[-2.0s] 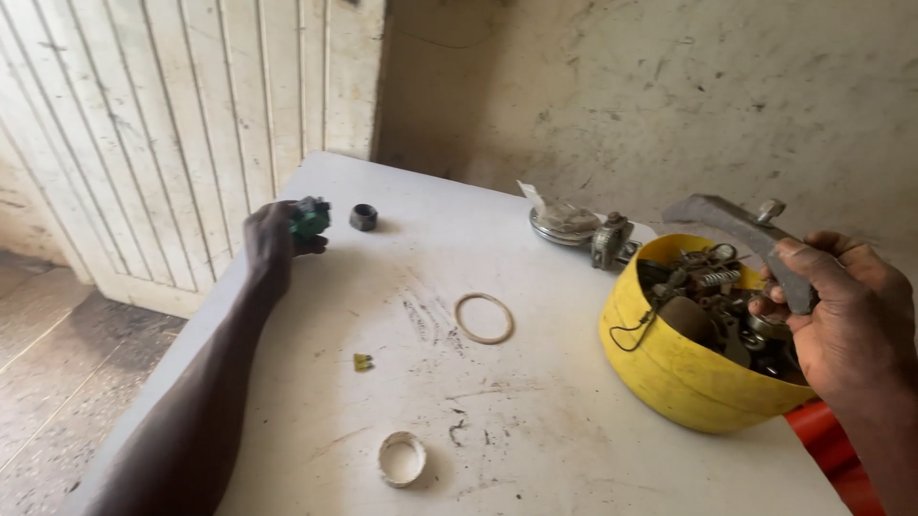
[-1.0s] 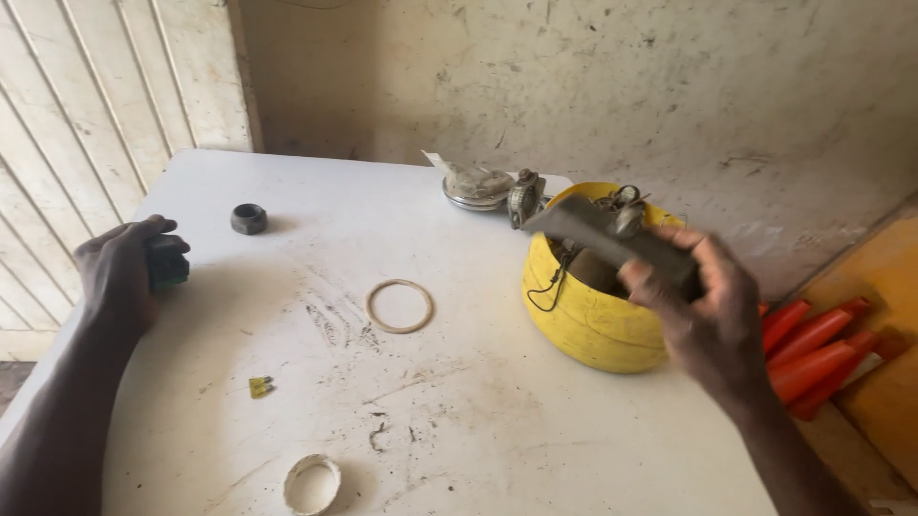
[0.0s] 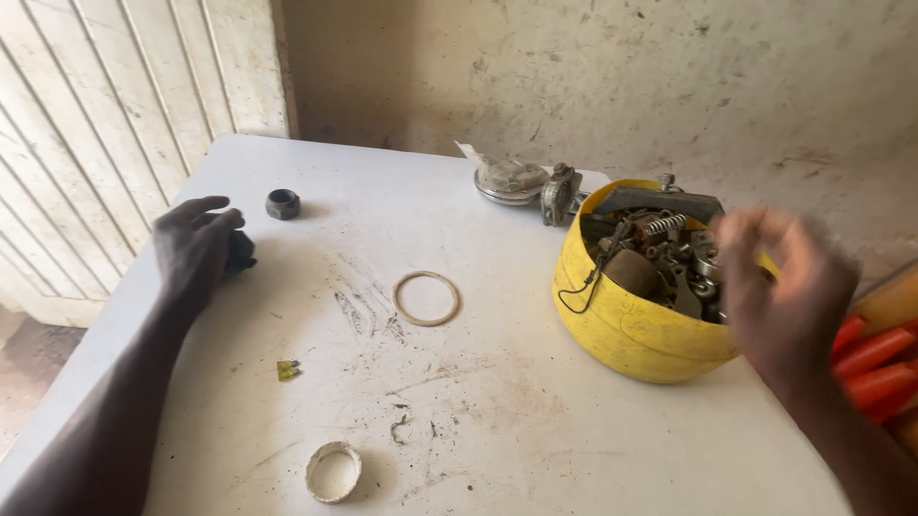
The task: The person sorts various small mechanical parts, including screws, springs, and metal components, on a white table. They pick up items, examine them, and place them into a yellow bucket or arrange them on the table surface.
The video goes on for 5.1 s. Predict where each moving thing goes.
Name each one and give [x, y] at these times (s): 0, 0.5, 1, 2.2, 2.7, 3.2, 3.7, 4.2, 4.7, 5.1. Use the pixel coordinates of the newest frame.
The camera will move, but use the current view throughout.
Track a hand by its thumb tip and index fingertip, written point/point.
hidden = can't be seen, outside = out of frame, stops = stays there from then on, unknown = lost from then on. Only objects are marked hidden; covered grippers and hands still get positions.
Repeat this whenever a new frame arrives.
green and black plastic part: [240, 251] [274, 254] [296, 251] [490, 328] [615, 203] [612, 220] [609, 235] stops
large hex nut: [283, 204] [283, 204] [306, 226] [570, 401] [561, 413] [547, 420] [553, 422] [551, 422] [549, 424] [578, 407]
white plastic cap: [333, 472] [333, 472] [333, 472] [333, 472] [333, 472] [333, 472] [333, 472] [358, 474] hidden hidden
left hand: [238, 220]/[231, 203] [301, 222]/[255, 172] [287, 221]/[284, 229] [473, 275]/[483, 300] [662, 209]/[614, 191] [641, 203]/[616, 209] [500, 247]/[478, 240] [378, 501]/[383, 456] [279, 372]/[277, 325] [284, 386]/[282, 391]
right hand: [738, 217]/[728, 225] [506, 427]/[505, 422] [508, 428]/[506, 426] [558, 400]/[544, 380] [549, 415]/[546, 395] [527, 430]/[536, 403] [529, 432]/[550, 404] [528, 426]/[536, 399] [525, 422]/[536, 415] [550, 396]/[550, 407]

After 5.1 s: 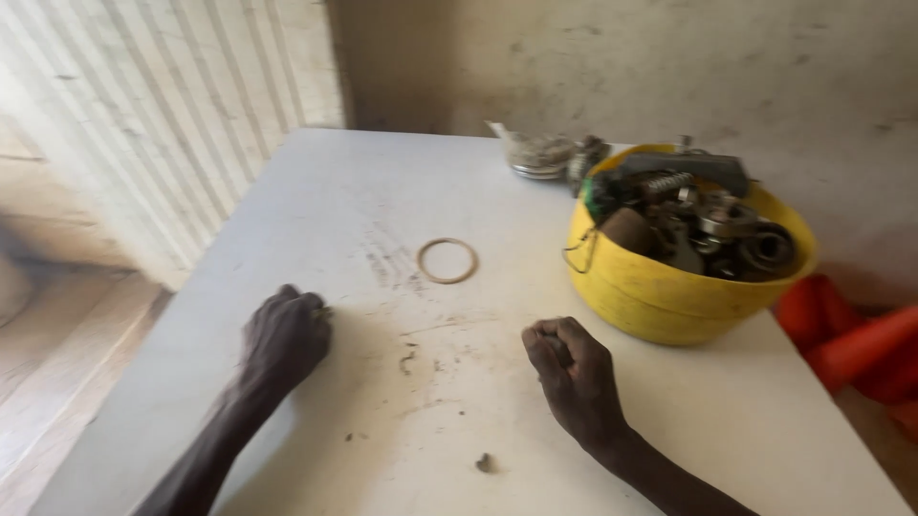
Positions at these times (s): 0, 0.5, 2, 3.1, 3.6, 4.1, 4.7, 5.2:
large hex nut: [556, 348] [806, 203] [749, 258] stops
small yellow blade fuse: [327, 312] [311, 321] hidden hidden hidden hidden hidden hidden
thin beige ring: [448, 261] [448, 261] [440, 269] [884, 208] [778, 188] [765, 209] [818, 256] [818, 256]
left hand: [318, 322]/[318, 328] [318, 326]/[330, 317] [423, 295]/[422, 296] [591, 216]/[623, 187] [725, 149]/[727, 137] [633, 227]/[657, 214] [65, 510]/[36, 468] [89, 506]/[62, 479]
right hand: [529, 335]/[532, 348] [757, 207]/[804, 174] [816, 231]/[813, 220] outside [803, 216]/[810, 203] [814, 215]/[799, 231] [513, 404]/[514, 398] [489, 480]/[491, 467]

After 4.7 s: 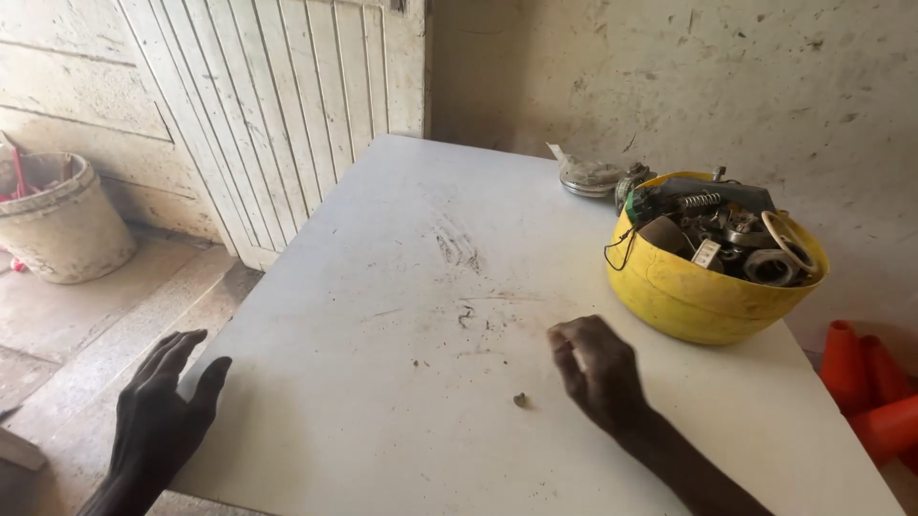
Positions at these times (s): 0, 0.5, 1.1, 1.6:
small metal bolt: [521, 400] [521, 400] [614, 318] [709, 237]
left hand: [220, 365]/[204, 334] [235, 367]/[216, 347] [238, 369]/[210, 352] [236, 355]/[210, 368]
right hand: [555, 339]/[555, 339] [525, 409]/[527, 400] [555, 375]/[553, 367] [707, 237]/[717, 230]

